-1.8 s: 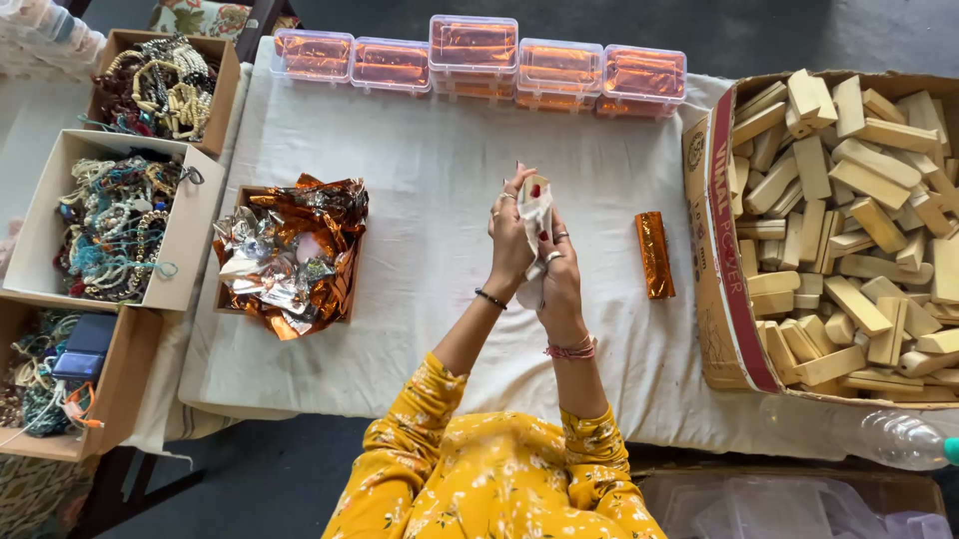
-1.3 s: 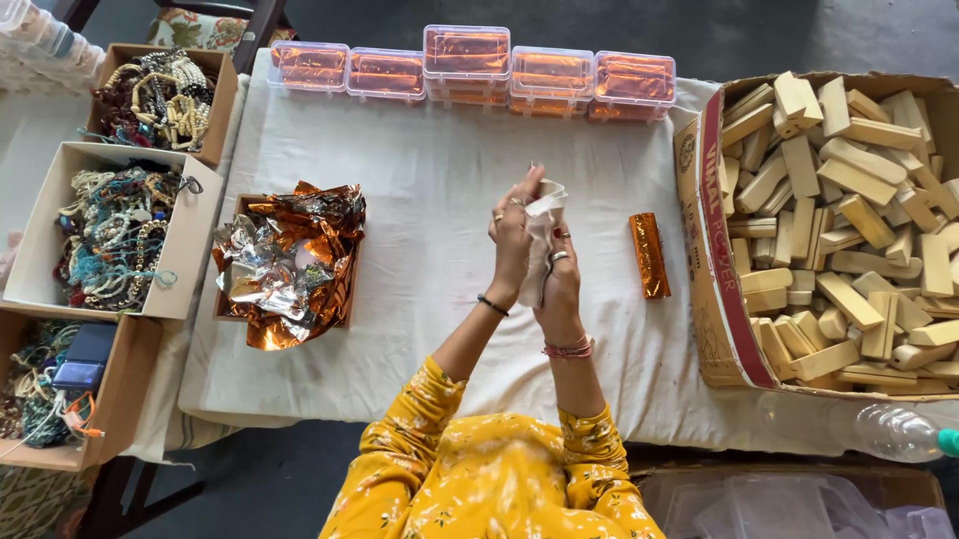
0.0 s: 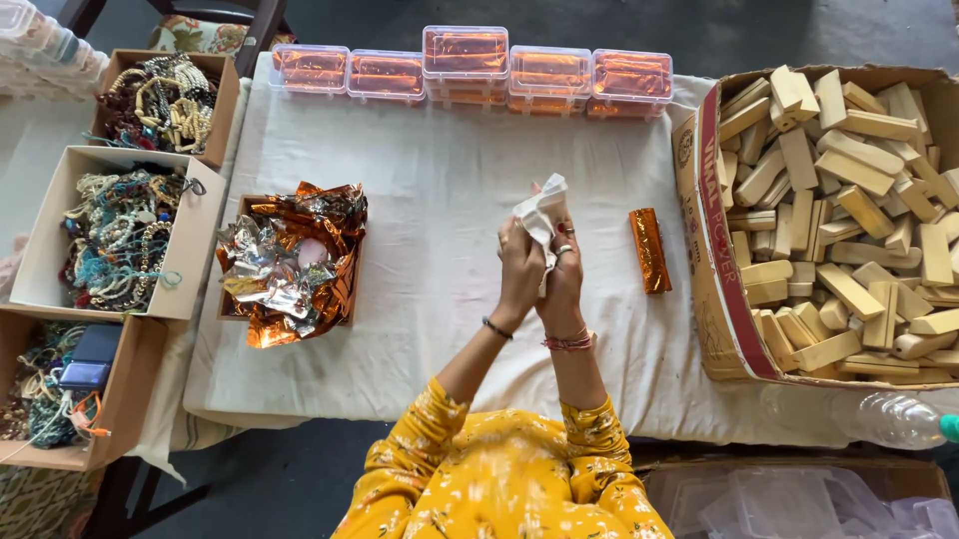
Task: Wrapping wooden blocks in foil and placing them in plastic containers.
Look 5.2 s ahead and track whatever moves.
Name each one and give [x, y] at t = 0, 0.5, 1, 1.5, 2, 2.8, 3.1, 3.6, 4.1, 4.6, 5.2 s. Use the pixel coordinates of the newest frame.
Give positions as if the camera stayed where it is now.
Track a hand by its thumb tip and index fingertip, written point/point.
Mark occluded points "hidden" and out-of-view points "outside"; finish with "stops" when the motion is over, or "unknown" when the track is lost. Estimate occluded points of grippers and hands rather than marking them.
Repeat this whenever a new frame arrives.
white cloth: [542, 214] [564, 230] [552, 236] [553, 236] [537, 220] [547, 219] [553, 221] [513, 201] [506, 202] [544, 227] [572, 233]
wooden block: hidden hidden hidden hidden hidden [506, 235] [518, 252] hidden hidden hidden [552, 286]
left hand: [538, 236]/[537, 213] [552, 269]/[545, 232] [544, 269]/[532, 250] [537, 270]/[530, 247] [528, 252]/[517, 218] [515, 234]/[497, 229] [526, 246]/[536, 238] [511, 231]/[523, 228] [507, 234]/[516, 227] [545, 249]/[540, 236] [541, 277]/[540, 279]
right hand: [554, 230]/[547, 194] [584, 226]/[563, 203] [580, 221]/[554, 205] [577, 225]/[565, 234] [552, 231]/[535, 202] [560, 224]/[548, 221] [567, 225]/[551, 235] [530, 235]/[552, 198] [527, 241]/[528, 220] [558, 229]/[548, 215] [600, 224]/[582, 224]

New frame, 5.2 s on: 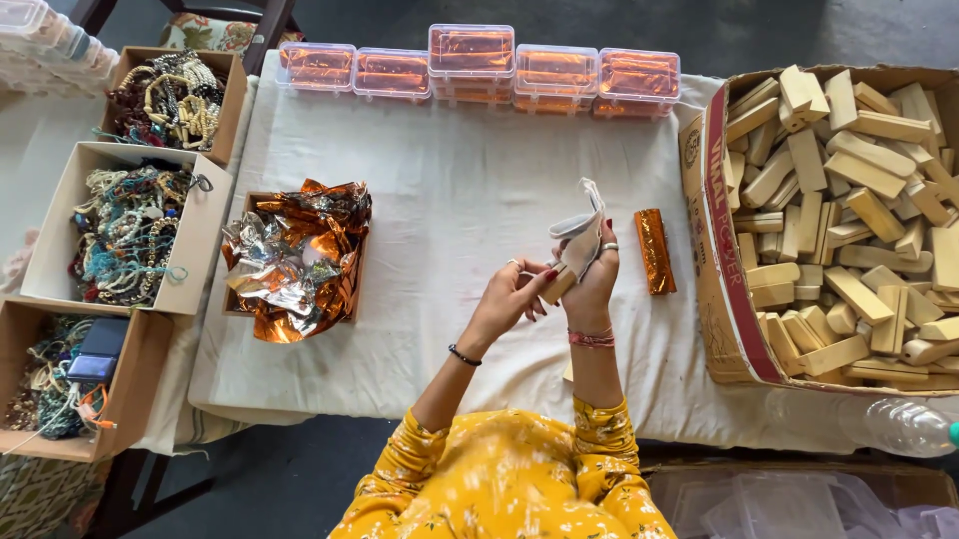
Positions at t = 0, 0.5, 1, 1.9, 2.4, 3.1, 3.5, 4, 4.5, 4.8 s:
white cloth: [580, 232] [564, 204] [567, 214] [597, 235] [560, 219] [576, 226] [533, 210] [583, 216] [555, 208] [532, 217]
wooden block: [559, 284] [542, 259] [543, 260] [564, 274] [569, 216] [551, 251] [554, 196] [551, 253] [546, 250] [536, 195]
left hand: [548, 276]/[547, 277] [547, 268]/[533, 236] [550, 277]/[538, 243] [564, 290]/[551, 273] [557, 250]/[534, 274] [550, 268]/[544, 234] [533, 237]/[528, 209] [542, 267]/[541, 243] [564, 274]/[550, 247] [544, 247]/[515, 219]
right hand: [608, 222]/[590, 223] [583, 222]/[552, 209] [589, 226]/[568, 214] [615, 232]/[594, 223] [585, 223]/[556, 209] [606, 220]/[586, 240] [550, 233]/[536, 222] [607, 221]/[589, 206] [581, 225]/[558, 216] [555, 232]/[541, 232]

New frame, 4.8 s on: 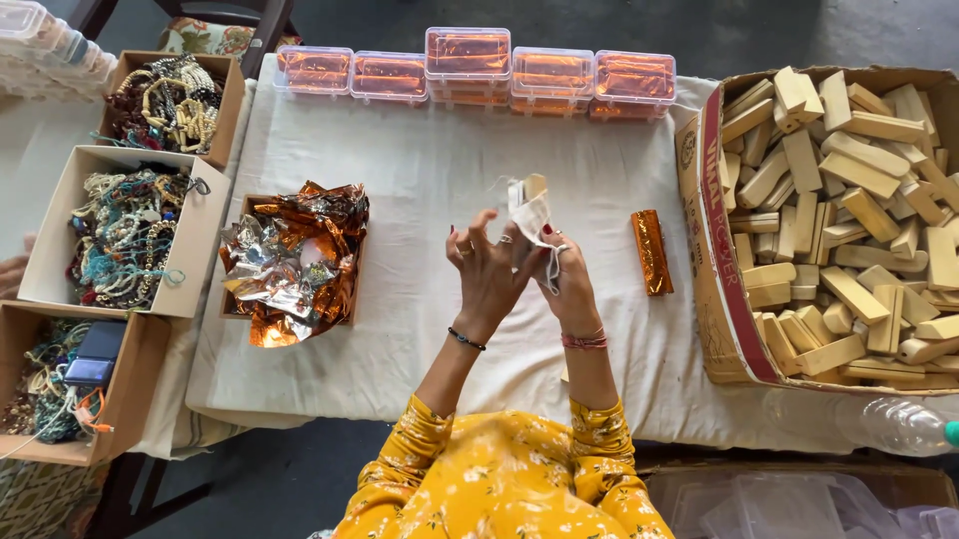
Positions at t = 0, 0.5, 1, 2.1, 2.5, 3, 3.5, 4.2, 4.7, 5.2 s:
white cloth: [530, 220] [560, 233] [553, 230] [543, 236] [554, 213] [517, 242] [529, 222] [527, 221] [521, 255] [566, 238]
wooden block: [535, 198] [540, 251] [559, 248] [521, 251] [506, 262] [514, 267] [523, 272] [532, 258] [544, 255] [556, 253]
left hand: [542, 250]/[514, 222] [540, 265]/[527, 233] [551, 287]/[560, 253] [537, 264]/[529, 238] [508, 251]/[518, 240] [537, 272]/[492, 227] [514, 252]/[521, 247] [546, 279]/[498, 220] [527, 275]/[498, 222] [536, 271]/[538, 257]
right hand: [554, 235]/[539, 235] [589, 229]/[570, 231] [592, 230]/[561, 230] [562, 227]/[541, 238] [576, 233]/[570, 226] [536, 230]/[525, 233] [555, 227]/[548, 213] [546, 227]/[529, 222] [530, 256]/[523, 241] [600, 221]/[579, 216]

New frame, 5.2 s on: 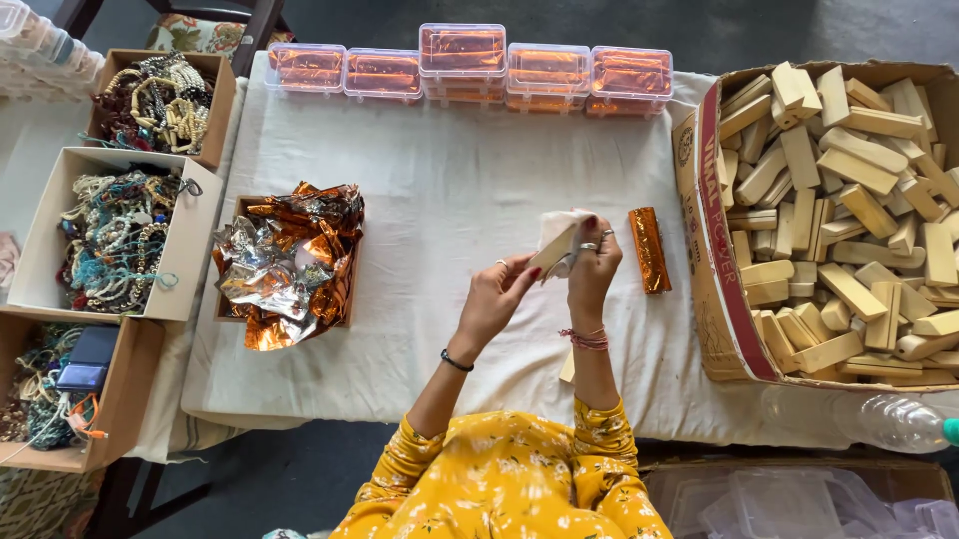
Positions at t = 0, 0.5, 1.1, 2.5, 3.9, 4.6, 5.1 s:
white cloth: [563, 237] [553, 217] [509, 218] [545, 256] [635, 244] [529, 235] [532, 244]
wooden block: [553, 252] [546, 247] hidden [521, 253] [427, 275] stops
wooden block: [568, 365] [568, 365] [568, 365] [568, 365] [591, 373] hidden hidden
left hand: [534, 270]/[535, 256] [533, 263]/[531, 244] [511, 249]/[513, 240] [526, 265]/[511, 243] [570, 399]/[600, 343] [558, 269]/[523, 204] [552, 281]/[526, 203]
right hand: [597, 220]/[576, 214] [579, 221]/[571, 200] [528, 232]/[533, 218] [559, 231]/[550, 253] [676, 240]/[652, 216] [539, 248]/[532, 204] [538, 242]/[540, 214]

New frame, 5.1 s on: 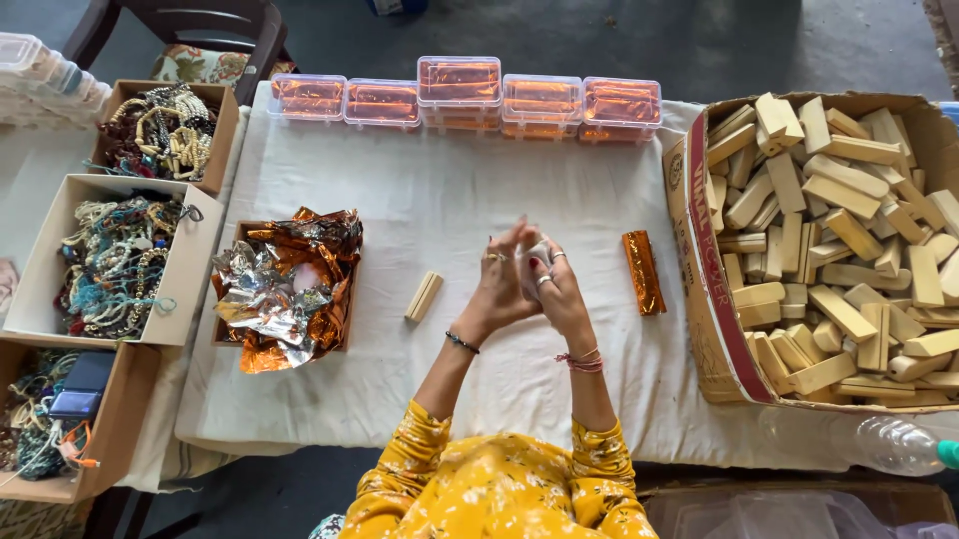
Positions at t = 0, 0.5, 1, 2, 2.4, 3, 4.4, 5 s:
white cloth: [530, 262] [541, 273] [546, 276] [543, 274] [533, 279] [538, 278] [542, 276] [551, 272]
wooden block: hidden [554, 287] [573, 304] [560, 306] [561, 305] [562, 304] [544, 309] [558, 285]
left hand: [551, 299]/[523, 223] [564, 319]/[532, 238] [569, 342]/[543, 256] [571, 335]/[533, 250] [563, 321]/[526, 241] [566, 330]/[534, 251] [562, 328]/[532, 254] [558, 326]/[549, 251]
right hand: [536, 261]/[538, 233] [561, 245]/[537, 241] [573, 244]/[542, 245] [561, 244]/[539, 243] [549, 247]/[532, 243] [561, 245]/[546, 238] [557, 246]/[532, 250] [577, 246]/[550, 246]

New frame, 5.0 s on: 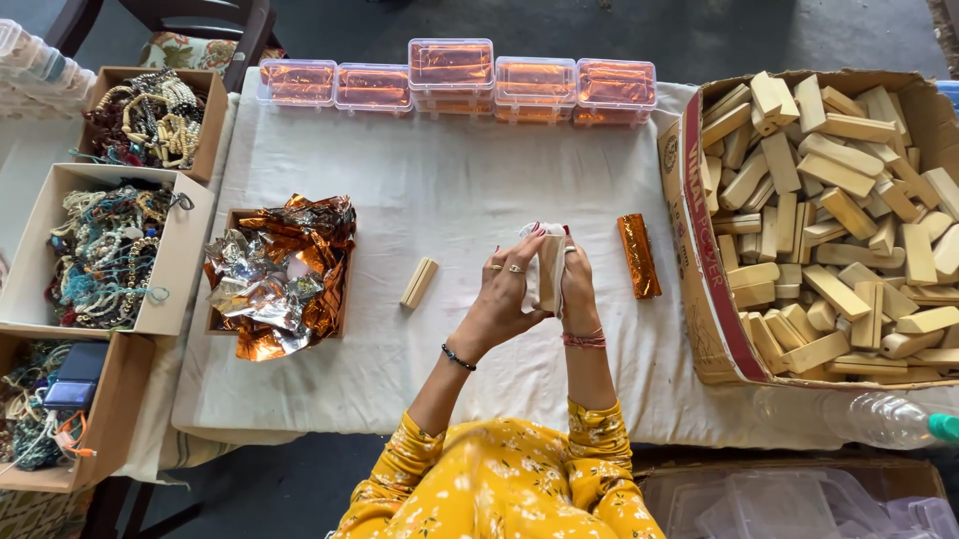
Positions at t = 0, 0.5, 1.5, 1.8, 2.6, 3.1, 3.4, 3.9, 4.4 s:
white cloth: [544, 262] [551, 244] [560, 252] [587, 255] [533, 228] [549, 240] [548, 232] [541, 232] [528, 246]
wooden block: [550, 269] [558, 254] [548, 287] [557, 301] hidden hidden [531, 286] hidden hidden
left hand: [552, 314]/[542, 239] [548, 298]/[525, 241] [554, 289]/[547, 287] [548, 288]/[560, 310] [523, 249]/[532, 242] [533, 240]/[539, 241] [529, 246]/[536, 246] [534, 243]/[537, 230] [513, 212]/[516, 192]
right hand: [570, 234]/[543, 235] [589, 230]/[575, 218] [590, 228]/[582, 238] [630, 230]/[614, 239] [539, 242]/[558, 200] [567, 236]/[560, 220] [568, 234]/[550, 234] [561, 235]/[559, 212] [530, 249]/[521, 239]

